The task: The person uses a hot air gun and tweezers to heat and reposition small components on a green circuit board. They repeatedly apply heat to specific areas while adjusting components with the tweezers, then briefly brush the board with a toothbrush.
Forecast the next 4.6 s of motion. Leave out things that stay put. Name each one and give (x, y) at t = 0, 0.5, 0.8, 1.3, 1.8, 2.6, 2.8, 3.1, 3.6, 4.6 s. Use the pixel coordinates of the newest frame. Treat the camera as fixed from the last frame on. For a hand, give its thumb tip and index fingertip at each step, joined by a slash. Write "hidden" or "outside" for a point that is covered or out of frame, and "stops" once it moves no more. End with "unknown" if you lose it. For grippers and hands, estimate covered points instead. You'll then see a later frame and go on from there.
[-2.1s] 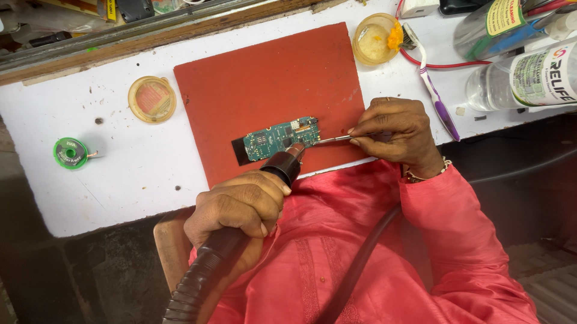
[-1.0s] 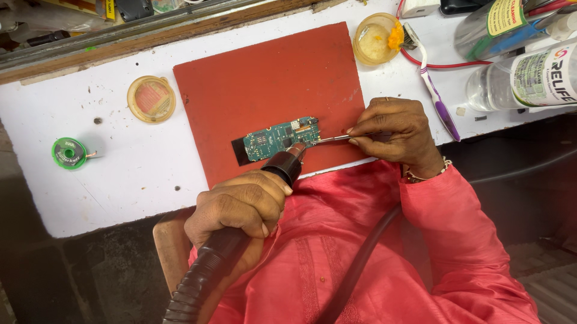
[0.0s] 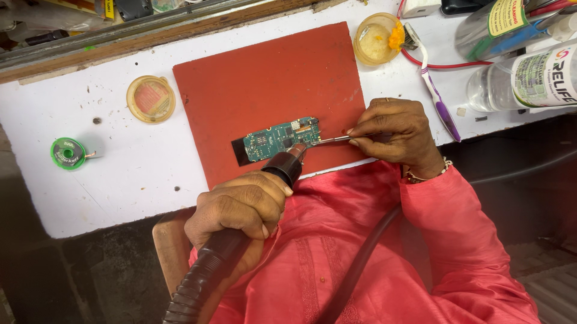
black hot air gun: (282, 169) (279, 169) (288, 171) (309, 172) (304, 182) (291, 183) stops
metal tweezers: (347, 138) (348, 135) (352, 130) (357, 131) (346, 146) (341, 148) (341, 148) (339, 148) (339, 149) (345, 141)
left hand: (289, 214)/(263, 219) (286, 215)/(257, 223) (294, 218)/(263, 226) (300, 223)/(275, 228) (299, 234)/(273, 238) (293, 227)/(268, 235) (292, 225)/(267, 233) (291, 223)/(267, 230) (292, 223)/(270, 227) (290, 235)/(262, 241)
right hand: (352, 140)/(351, 130) (353, 137)/(353, 128) (357, 132)/(360, 123) (362, 133)/(367, 127) (352, 149)/(355, 144) (347, 150)/(350, 146) (347, 151)/(349, 147) (346, 151)/(348, 147) (346, 152)/(349, 148) (349, 142)/(353, 138)

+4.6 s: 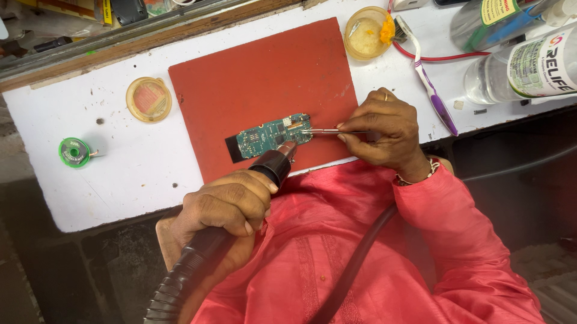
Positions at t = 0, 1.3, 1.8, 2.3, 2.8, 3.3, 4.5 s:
black hot air gun: (270, 167) (267, 166) (270, 165) (266, 165) (265, 165) (265, 165) (235, 189)
metal tweezers: (336, 131) (335, 135) (337, 133) (337, 138) (336, 139) (335, 138) (426, 45)
left hand: (271, 218)/(243, 224) (278, 196)/(251, 208) (275, 198)/(247, 210) (291, 172)/(265, 180) (290, 171)/(263, 179) (299, 160)/(273, 167) (293, 147)/(272, 158)
right hand: (341, 133)/(344, 128) (341, 135)/(343, 131) (342, 134)/(345, 129) (342, 140)/(345, 135) (342, 140)/(344, 136) (342, 139)/(344, 136) (426, 58)/(427, 47)

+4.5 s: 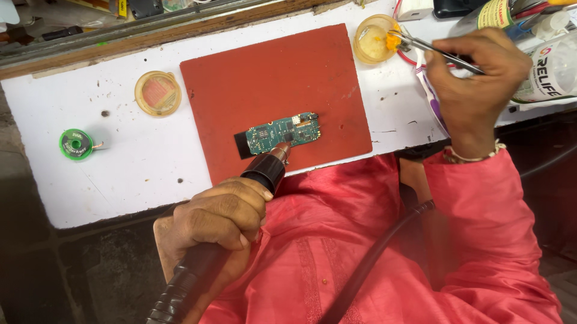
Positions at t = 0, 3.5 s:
black hot air gun: (263, 174) (288, 157)
metal tweezers: (435, 50) (346, 135)
left hand: (321, 134)/(300, 146) (282, 213)/(270, 217)
right hand: (434, 63)/(435, 53) (351, 137)/(354, 131)

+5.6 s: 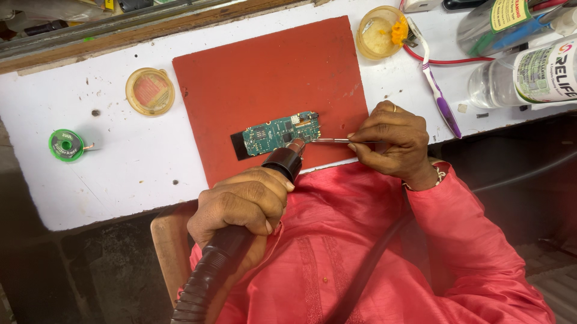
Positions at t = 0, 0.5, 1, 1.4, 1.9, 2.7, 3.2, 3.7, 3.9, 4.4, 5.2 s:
black hot air gun: hidden hidden hidden (286, 162) (285, 166) (221, 209) (248, 196) (255, 191) (257, 191) (261, 190) (284, 168)
metal tweezers: (347, 140) (350, 137) (350, 137) (350, 137) (357, 124) (432, 45) (354, 126) (343, 141) stops
right hand: (351, 141)/(354, 137) (354, 138)/(358, 133) (353, 138)/(356, 132) (354, 139)/(357, 133) (366, 124)/(371, 119) (437, 60)/(432, 47) (361, 129)/(365, 123) (348, 141)/(352, 136) stops

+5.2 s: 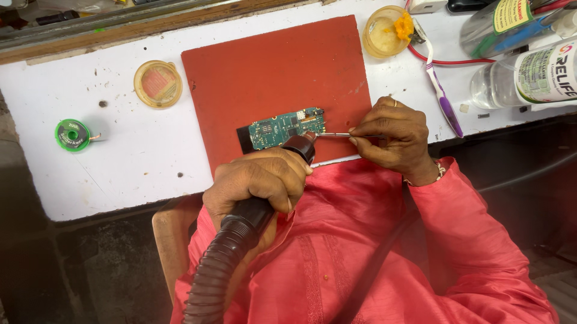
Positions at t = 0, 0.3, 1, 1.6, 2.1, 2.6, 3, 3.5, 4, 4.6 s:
metal tweezers: (347, 135) (347, 135) (352, 130) (356, 126) stops
left hand: (292, 199)/(280, 205) (298, 196)/(284, 207) (282, 212)/(278, 214) (283, 209)/(279, 212) (286, 210)/(279, 212) (285, 208)/(278, 212) (287, 205)/(280, 210) (289, 203)/(281, 206) (288, 209)/(278, 213) (287, 201)/(280, 206)
right hand: (352, 136)/(355, 131) (352, 136)/(355, 131) (356, 132)/(360, 127) (361, 128)/(363, 123) stops

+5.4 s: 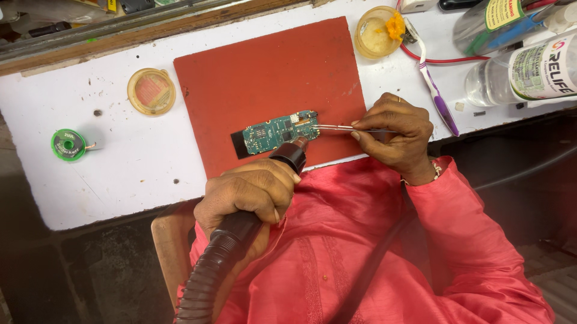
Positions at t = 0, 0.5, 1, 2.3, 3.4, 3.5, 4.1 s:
black hot air gun: (288, 157) (141, 230) (308, 244) hidden hidden hidden hidden
metal tweezers: (350, 128) (508, 134) (500, 311) hidden hidden hidden (338, 141)
left hand: (279, 203)/(272, 206) (231, 320)/(172, 315) outside (319, 219)/(301, 210) (254, 191)/(234, 183) (240, 175)/(217, 169) (231, 167)/(214, 159)
right hand: (355, 130)/(358, 124) (518, 149)/(509, 127) outside/(486, 300) unknown

